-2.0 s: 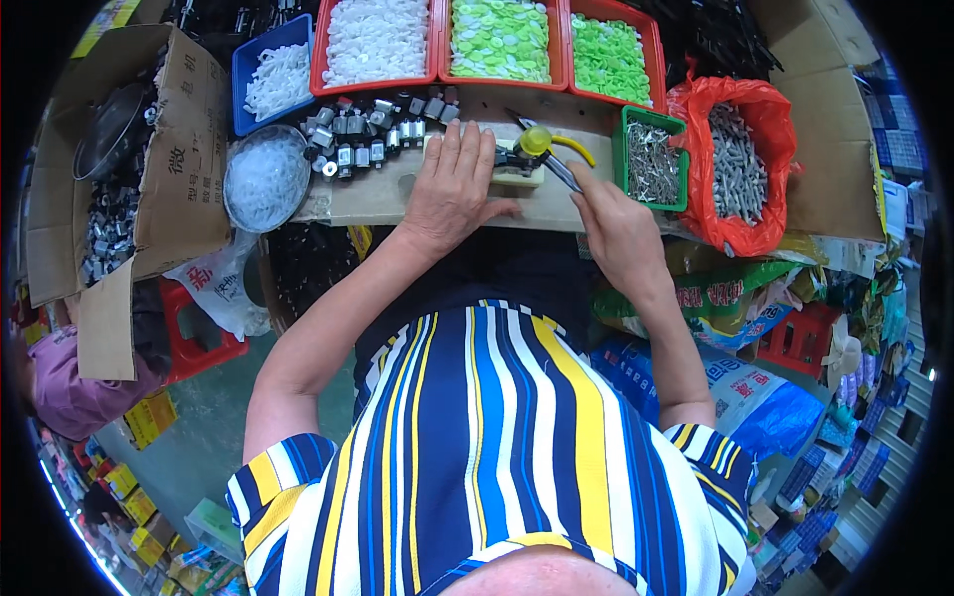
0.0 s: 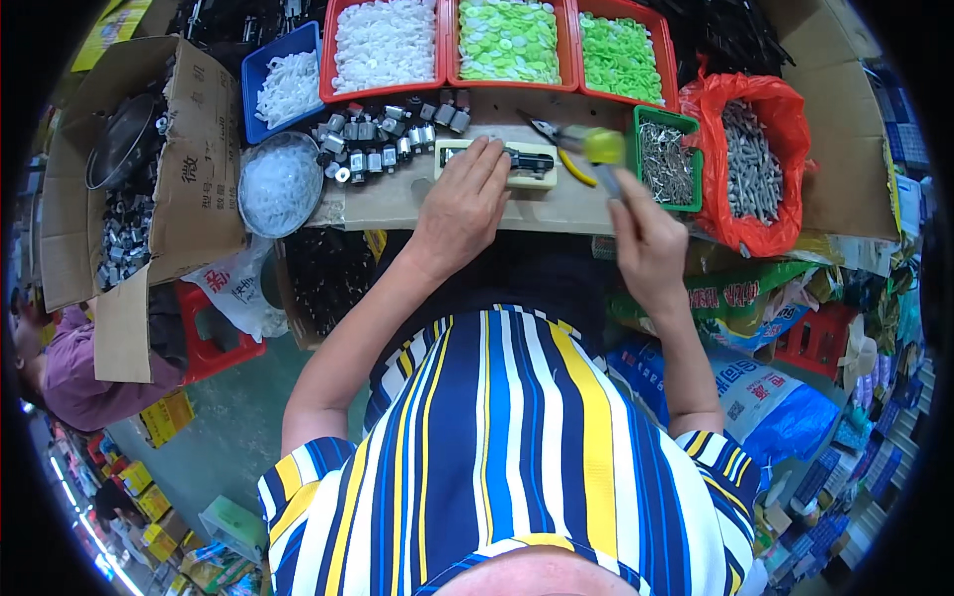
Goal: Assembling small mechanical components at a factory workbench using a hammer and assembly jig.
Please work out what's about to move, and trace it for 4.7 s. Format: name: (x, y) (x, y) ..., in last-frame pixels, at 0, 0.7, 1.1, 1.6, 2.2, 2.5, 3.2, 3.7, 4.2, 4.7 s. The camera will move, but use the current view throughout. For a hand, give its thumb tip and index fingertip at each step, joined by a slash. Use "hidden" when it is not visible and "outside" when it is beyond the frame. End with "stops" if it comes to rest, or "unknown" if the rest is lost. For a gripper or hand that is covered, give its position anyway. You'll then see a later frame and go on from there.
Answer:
small hammer with dark handle: (613, 185) (753, 180) (756, 206) stops
yellow-handled pliers: (560, 143) (560, 143) (560, 143) (563, 144) (574, 143) (567, 142) (548, 193) (515, 207) (559, 133) (552, 138)
black plastic gearbox housing: (508, 159) (510, 163) (512, 119) (452, 120) (435, 154) (451, 165) (477, 188) (432, 241) hidden hidden
left hand: (501, 194)/(506, 158) (500, 179)/(518, 144) (499, 145)/(514, 96) (477, 139)/(469, 109) (465, 163)/(450, 144) (472, 173)/(455, 145) (492, 197)/(477, 192) (454, 209)/(454, 244) (369, 216)/(363, 207) (419, 167)/(409, 149)
right hand: (606, 203)/(613, 170) (748, 172)/(757, 161) (590, 193)/(585, 158) (579, 178)/(582, 161) (587, 159)/(584, 156) (587, 170)/(573, 157) (563, 209)/(560, 201) (540, 226)/(538, 218) (575, 165)/(571, 141) (564, 87)/(565, 75)

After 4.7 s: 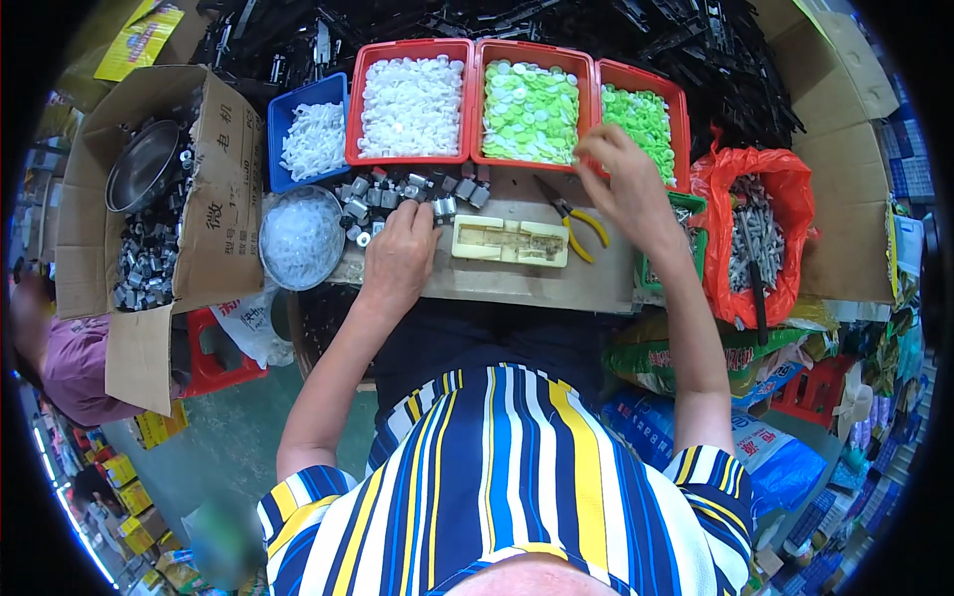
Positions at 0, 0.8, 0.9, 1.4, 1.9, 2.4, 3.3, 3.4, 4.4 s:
black plastic gearbox housing: hidden hidden hidden hidden (502, 207) (504, 250) (494, 236) stops
small silver motor: hidden (427, 220) (430, 219) (441, 224) (423, 229) (437, 243) (427, 242) (438, 240) (471, 231)
left hand: (437, 233)/(429, 215) (431, 235)/(429, 203) (431, 235)/(429, 203) (441, 241)/(441, 215) (428, 242)/(424, 215) (439, 257)/(433, 229) (428, 254)/(421, 228) (436, 254)/(431, 227) (455, 255)/(465, 227)
right hand: (582, 167)/(584, 154) (452, 24)/(463, 17) (449, 20)/(459, 13) (415, 9)/(408, 8) (561, 201)/(551, 193) (536, 246)/(527, 229) (513, 251)/(512, 243) (512, 255)/(510, 246) (489, 244)/(491, 223)

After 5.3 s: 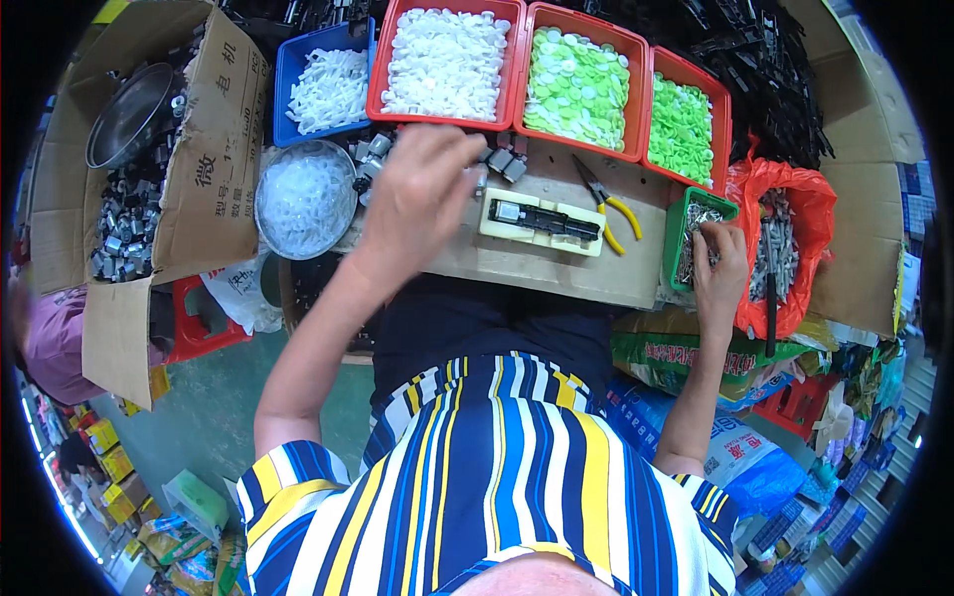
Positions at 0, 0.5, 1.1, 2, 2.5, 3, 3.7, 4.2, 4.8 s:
small white gear: hidden hidden (548, 172) (559, 212) (548, 220) (542, 225) (521, 213) stops
thin metal pin: hidden hidden (593, 192) (564, 210) (550, 220) (546, 225) hidden hidden hidden
left hand: (471, 175)/(478, 142) (485, 66)/(477, 61) (537, 168)/(539, 168) (538, 211)/(539, 207) (539, 229)/(548, 195) (539, 241)/(546, 207) (508, 247)/(523, 220) (515, 247)/(525, 223) (535, 185)/(546, 159)
right hand: (702, 236)/(707, 230) (699, 231)/(703, 229) (597, 190)/(596, 183) (569, 211)/(566, 201) (556, 230)/(561, 216) (550, 233)/(557, 222) (535, 219)/(540, 209) (536, 218)/(541, 206) (700, 232)/(705, 226)

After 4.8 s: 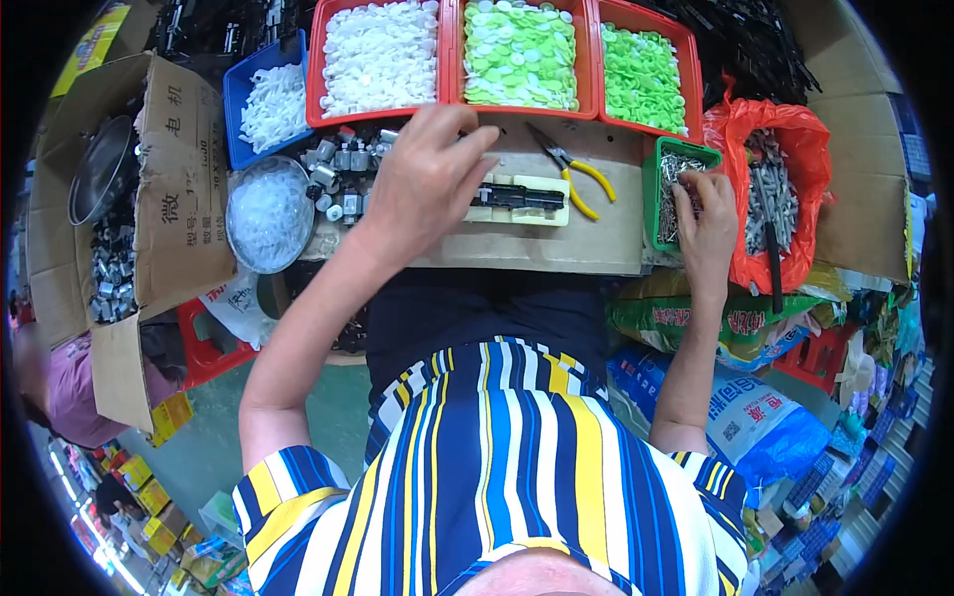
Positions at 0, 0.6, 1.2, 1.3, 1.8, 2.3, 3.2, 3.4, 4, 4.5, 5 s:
pale green gear: hidden hidden (568, 147) (564, 145) (555, 155) (531, 161) (497, 194) (496, 197) (497, 197) hidden hidden
thin metal pin: hidden hidden (578, 156) (572, 153) (563, 160) (537, 161) hidden hidden hidden hidden hidden
left hand: (486, 161)/(492, 133) (508, 66)/(501, 64) (562, 135)/(555, 141) (557, 137)/(550, 143) (536, 149)/(547, 151) (519, 167)/(527, 164) (488, 241)/(494, 211) (486, 241)/(494, 213) (491, 242)/(499, 217) (609, 138)/(611, 123) (632, 84)/(637, 76)
right hand: (683, 186)/(688, 179) (691, 179)/(695, 178) (586, 155)/(593, 147) (580, 158)/(589, 149) (572, 159)/(579, 153) (542, 170)/(551, 159) (509, 201)/(512, 193) (509, 201)/(512, 193) (537, 197)/(545, 182) (681, 193)/(687, 191) (675, 186)/(678, 183)

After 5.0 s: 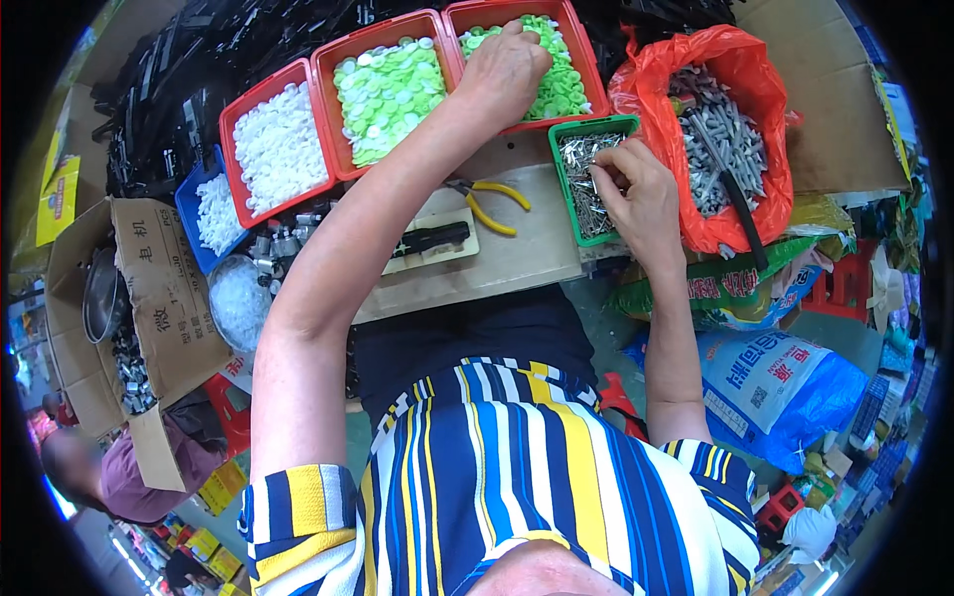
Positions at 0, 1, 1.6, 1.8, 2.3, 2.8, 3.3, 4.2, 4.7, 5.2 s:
small bright green gear: hidden (488, 151) (487, 153) (483, 152) (460, 153) (475, 175) (431, 209) (403, 245) hidden hidden
thin metal pin: hidden (506, 150) (504, 156) (503, 154) (484, 154) (493, 168) (454, 203) hidden hidden hidden
left hand: (531, 75)/(533, 65) (493, 151)/(498, 137) (491, 156)/(494, 142) (484, 155)/(488, 140) (468, 157)/(469, 142) (471, 186)/(471, 164) (453, 224)/(442, 194) (418, 273)/(416, 249) stops
right hand: (598, 169)/(601, 164) (514, 155)/(517, 147) (514, 165)/(512, 152) (516, 165)/(512, 153) (498, 168)/(493, 156) (497, 172)/(498, 156) (460, 208)/(463, 198) (433, 234)/(431, 228) (438, 248)/(422, 235) (519, 199)/(512, 180)

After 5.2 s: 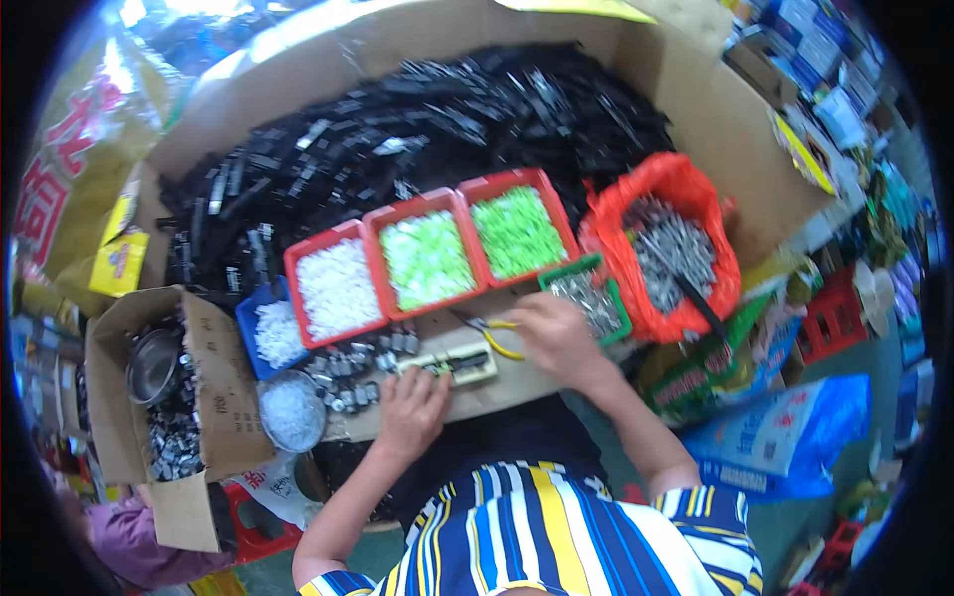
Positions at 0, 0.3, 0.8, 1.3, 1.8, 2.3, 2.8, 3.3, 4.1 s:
white plastic connecting rod: hidden hidden hidden hidden (296, 321) (276, 317) (253, 308) hidden hidden
left hand: (443, 397)/(445, 376) (448, 405)/(446, 382) (367, 353)/(357, 338) (283, 302)/(267, 294) (296, 326)/(293, 321) (286, 312)/(281, 306) (245, 296)/(255, 291) (263, 354)/(253, 334) (304, 403)/(301, 397)
right hand: (519, 330)/(512, 318) (651, 272)/(647, 259) (642, 253)/(641, 242) (635, 253)/(632, 236) (640, 229)/(638, 226) (658, 247)/(658, 248) (655, 265)/(658, 261) (658, 261)/(658, 259) (659, 228)/(661, 216)

